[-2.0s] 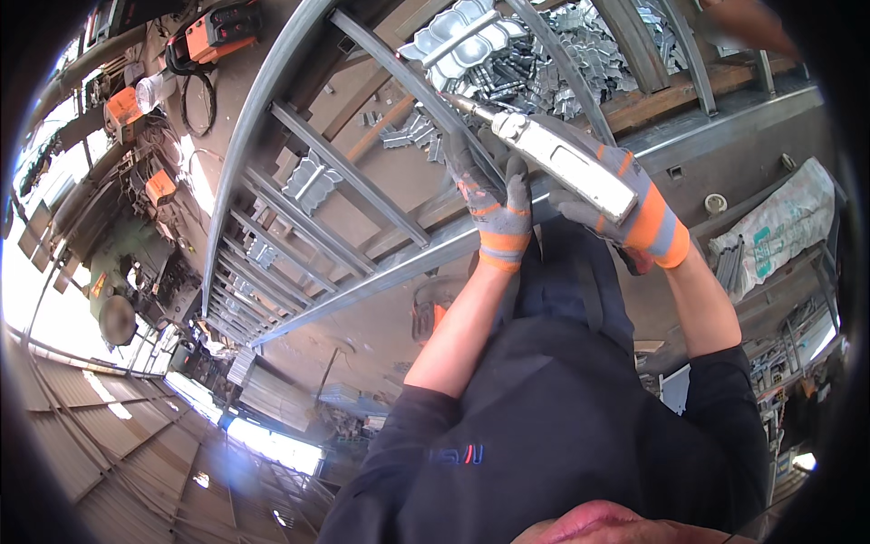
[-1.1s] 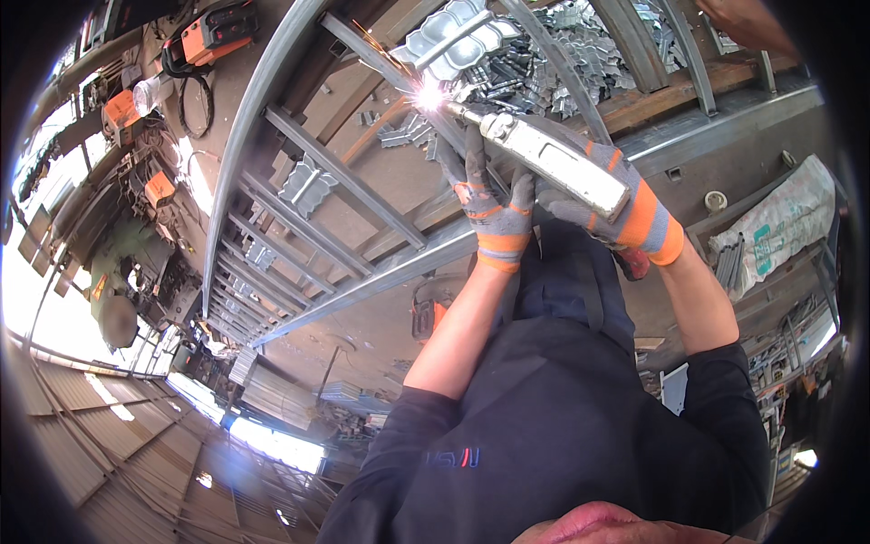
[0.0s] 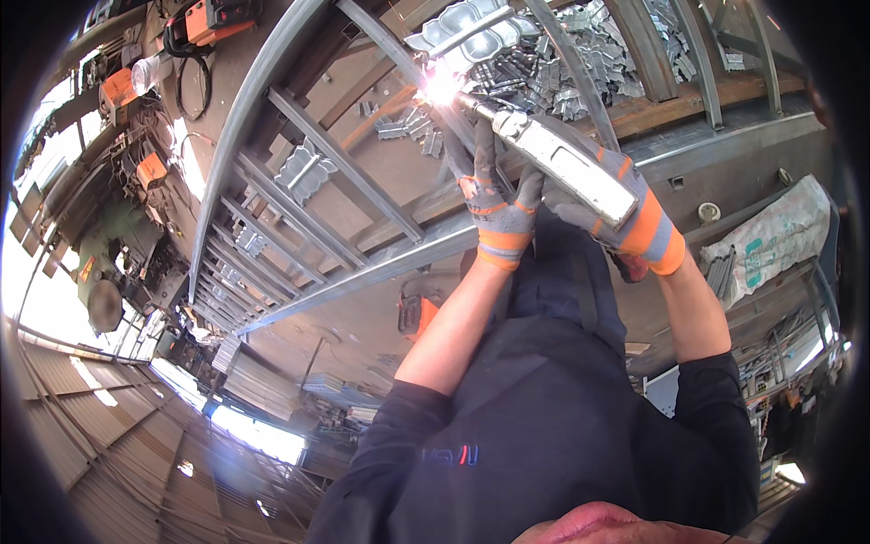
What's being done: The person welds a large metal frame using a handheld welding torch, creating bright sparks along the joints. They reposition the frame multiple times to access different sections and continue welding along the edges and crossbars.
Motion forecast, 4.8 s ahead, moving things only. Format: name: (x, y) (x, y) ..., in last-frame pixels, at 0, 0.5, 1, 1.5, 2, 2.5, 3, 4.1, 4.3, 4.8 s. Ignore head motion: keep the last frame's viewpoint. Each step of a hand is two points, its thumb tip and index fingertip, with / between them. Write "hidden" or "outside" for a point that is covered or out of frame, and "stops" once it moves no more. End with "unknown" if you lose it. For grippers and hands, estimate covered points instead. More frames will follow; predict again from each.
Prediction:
silver handheld welding torch with red-wrapped cable: (563, 160) (567, 159) (589, 157) (535, 107) (525, 122) (525, 124) (525, 125) (448, 402) (353, 437) (260, 413)
left hand: (537, 177)/(487, 118) (549, 172)/(486, 114) (547, 176)/(488, 125) (545, 174)/(503, 143) (536, 178)/(508, 148) (533, 174)/(505, 147) (534, 177)/(508, 149) (505, 294)/(500, 255) (441, 406)/(452, 394) (298, 435)/(292, 427)
right hand: (560, 207)/(556, 144) (564, 210)/(554, 149) (582, 206)/(573, 136) (526, 162)/(519, 116) (524, 167)/(518, 126) (521, 171)/(516, 108) (522, 173)/(520, 117) (448, 402)/(434, 394) (366, 432)/(343, 429) (269, 400)/(256, 384)

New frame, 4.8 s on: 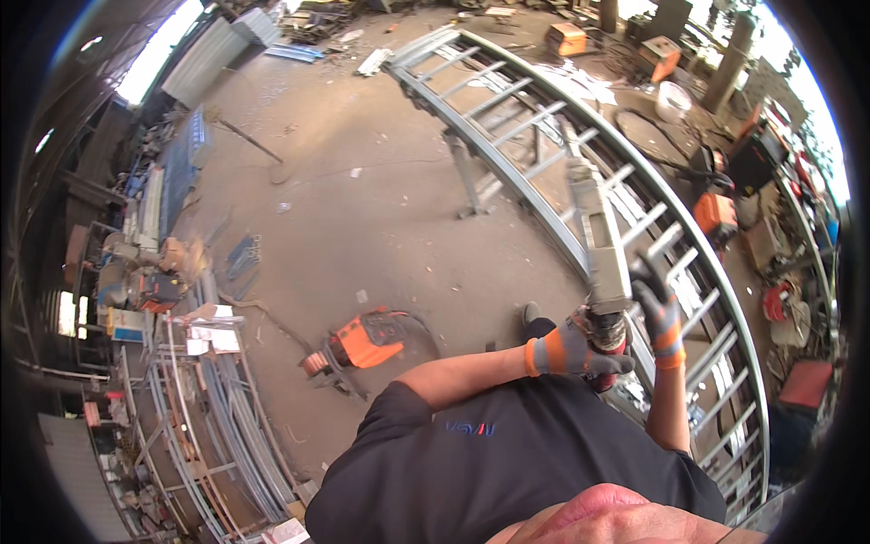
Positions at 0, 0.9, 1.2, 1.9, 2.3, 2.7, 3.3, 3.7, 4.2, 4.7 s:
silver handheld welding torch with red-wrapped cable: (600, 238) (305, 61) (311, 19) (381, 55) (383, 62) (390, 62) (401, 62) (402, 63) (392, 49) (392, 49)
long ladder-like steel frame with ornaments: (632, 224) (632, 224) (632, 224) (632, 224) (632, 224) (632, 224) (632, 224) (632, 224) (632, 224) (599, 199)
left hand: (626, 366)/(625, 346) (332, 72)/(333, 67) (319, 32)/(323, 33) (369, 70)/(373, 78) (366, 72)/(367, 80) (377, 72)/(376, 79) (391, 70)/(389, 77) (394, 69)/(391, 76) (441, 74)/(447, 80) (457, 79)/(448, 83)
right hand: (634, 292)/(631, 258) (372, 116)/(370, 127) (341, 93)/(344, 91) (405, 157)/(424, 164) (363, 158)/(376, 169) (364, 154)/(376, 164) (358, 164)/(366, 174) (370, 158)/(377, 166) (391, 168)/(403, 178) (422, 169)/(423, 178)

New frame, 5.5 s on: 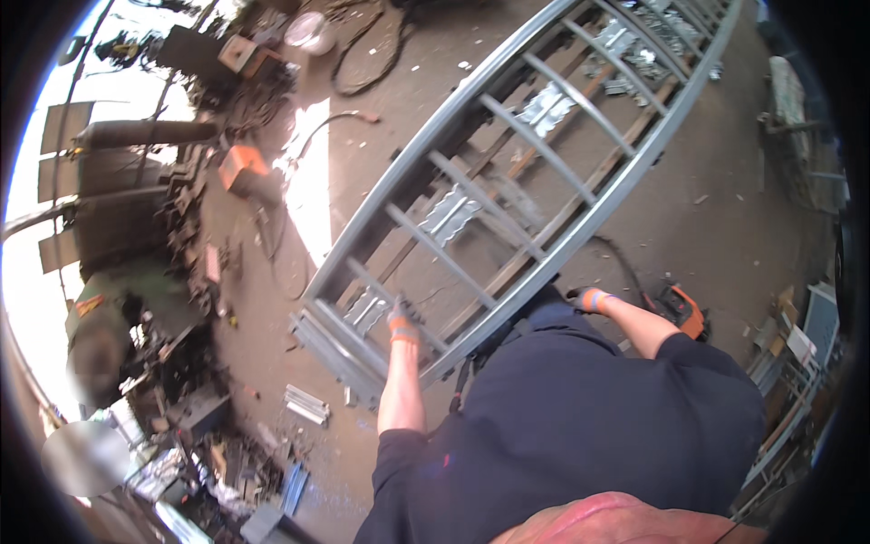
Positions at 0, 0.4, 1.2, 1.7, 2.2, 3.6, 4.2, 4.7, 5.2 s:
long ladder-like steel frame with ornaments: (591, 88) (589, 108) (713, 209) (731, 179) (652, 353) (513, 150) (550, 154) (549, 178) (519, 180)
left hand: (397, 291)/(404, 304) (396, 290)/(401, 305) (387, 324)/(382, 336) (357, 329)/(356, 336) (330, 320)/(328, 307) (457, 311)/(442, 318) (370, 405)/(364, 404) (488, 367)/(482, 364) (516, 357)/(513, 347)
right hand: (566, 307)/(568, 304) (571, 299)/(568, 291) (510, 225)/(504, 194) (528, 244)/(530, 241) (564, 248)/(556, 235) (504, 141)/(514, 163) (521, 186)/(524, 168) (510, 257)/(512, 235) (474, 246)/(490, 256)

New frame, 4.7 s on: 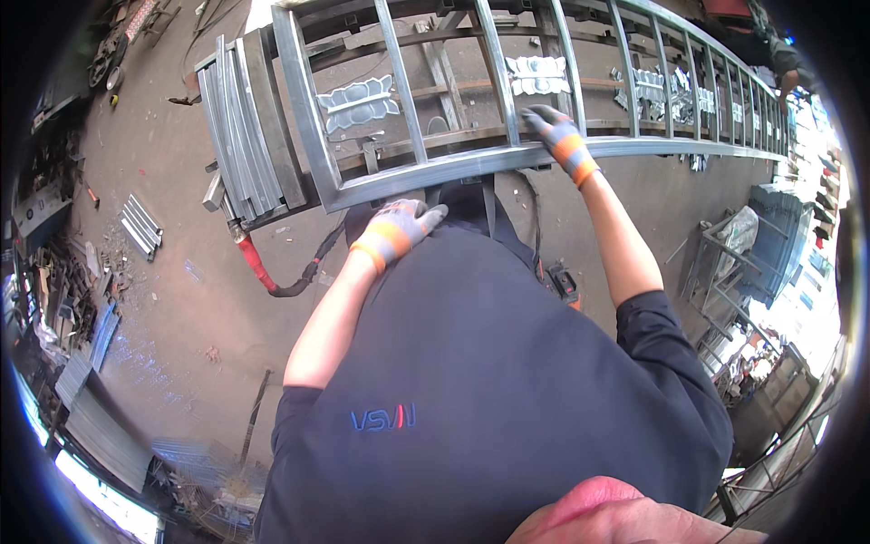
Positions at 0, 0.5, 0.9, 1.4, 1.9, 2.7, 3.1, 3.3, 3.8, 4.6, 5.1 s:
silver handheld welding torch with red-wrapped cable: (217, 197) (217, 197) (217, 197) (217, 197) (217, 197) (217, 197) (217, 197) (220, 202) (178, 278) (746, 362) hidden
long ladder-like steel frame with ornaments: (632, 84) (620, 63) (617, 61) (625, 88) (634, 73) (656, 76) (641, 63) stops
left hand: (443, 213)/(421, 211) (460, 226)/(454, 216) (431, 276)/(437, 261) (394, 235)/(399, 218) (502, 195)/(504, 185) (395, 249)/(392, 243) (243, 234)/(254, 234) (244, 222)/(252, 230) (236, 286)/(239, 284) (570, 305)/(610, 269) (378, 69)/(348, 39)
right hand: (523, 119)/(528, 105) (498, 84)/(504, 104) (503, 85)/(506, 108) (489, 190)/(481, 197) (538, 130)/(535, 111) (517, 113)/(520, 98) (520, 251)/(519, 239) (510, 286)/(512, 271) (475, 308)/(488, 280) (712, 340)/(716, 292) (781, 60)/(722, 24)

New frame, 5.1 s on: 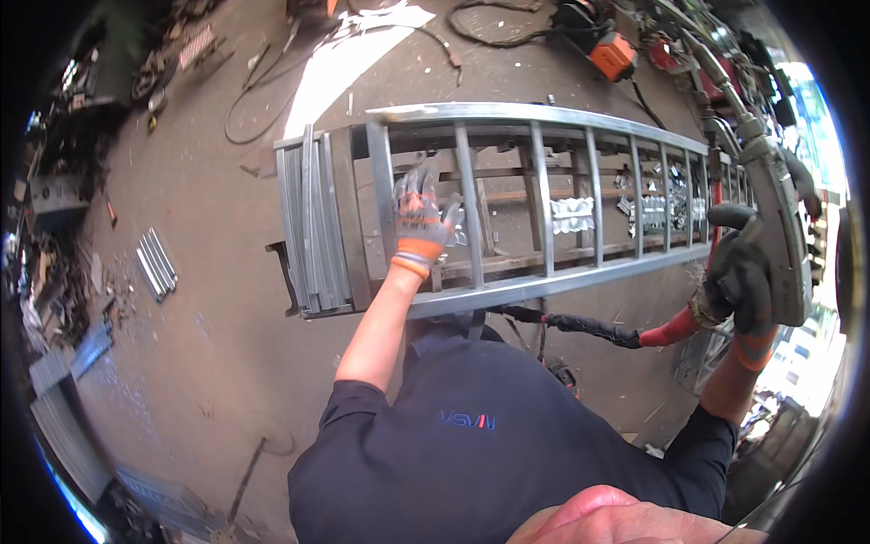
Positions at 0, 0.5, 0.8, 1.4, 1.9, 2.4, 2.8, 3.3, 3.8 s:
silver handheld welding torch with red-wrapped cable: (778, 224) (434, 120) (434, 120) (443, 118) (444, 114) (445, 114) (449, 117) (453, 119) (455, 124)
left hand: (456, 204)/(433, 169) (424, 161)/(396, 127) (430, 166)/(411, 130) (441, 192)/(419, 137) (428, 164)/(411, 131) (423, 160)/(411, 128) (423, 161)/(410, 131) stops
right hand: (746, 261)/(719, 223) (452, 155)/(430, 119) (449, 154)/(427, 125) (450, 150)/(430, 129) (446, 143)/(435, 130) (446, 145)/(434, 131) (449, 148)/(438, 133) (453, 150)/(444, 136) (457, 156)/(449, 139)

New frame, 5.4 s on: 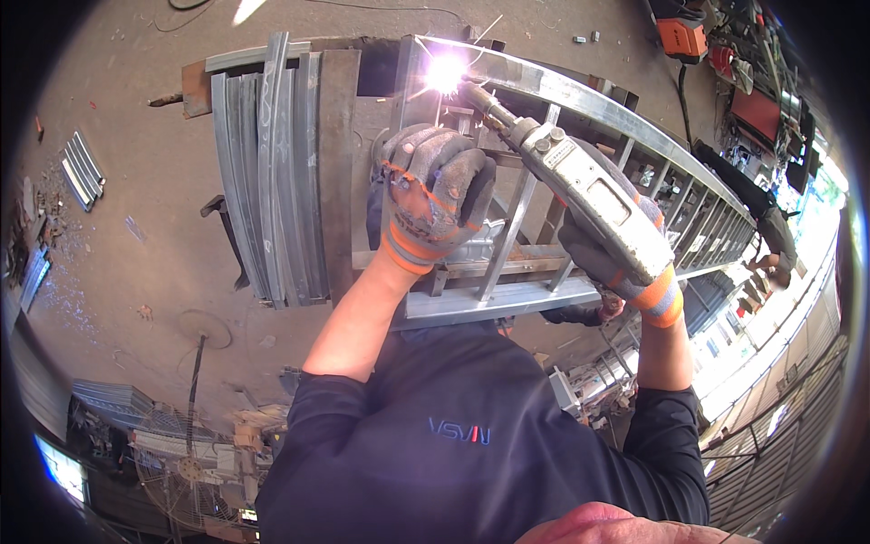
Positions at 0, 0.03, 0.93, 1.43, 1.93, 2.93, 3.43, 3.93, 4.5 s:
silver handheld welding torch with red-wrapped cable: (593, 200) (592, 200) (579, 428) (489, 461) (479, 420) (463, 392) (461, 387) (463, 385) (461, 392)
left hand: (484, 174)/(485, 161) (485, 174)/(486, 161) (480, 335)/(496, 316) (377, 424)/(385, 414) (380, 531)/(375, 517) outside outside outside outside
right hand: (566, 233)/(568, 194) (566, 234)/(568, 193) (553, 432)/(580, 403) (465, 463)/(492, 430) (456, 457)/(472, 424) (449, 416)/(453, 395) (440, 420)/(444, 391) (441, 422)/(443, 396) (438, 424)/(441, 401)

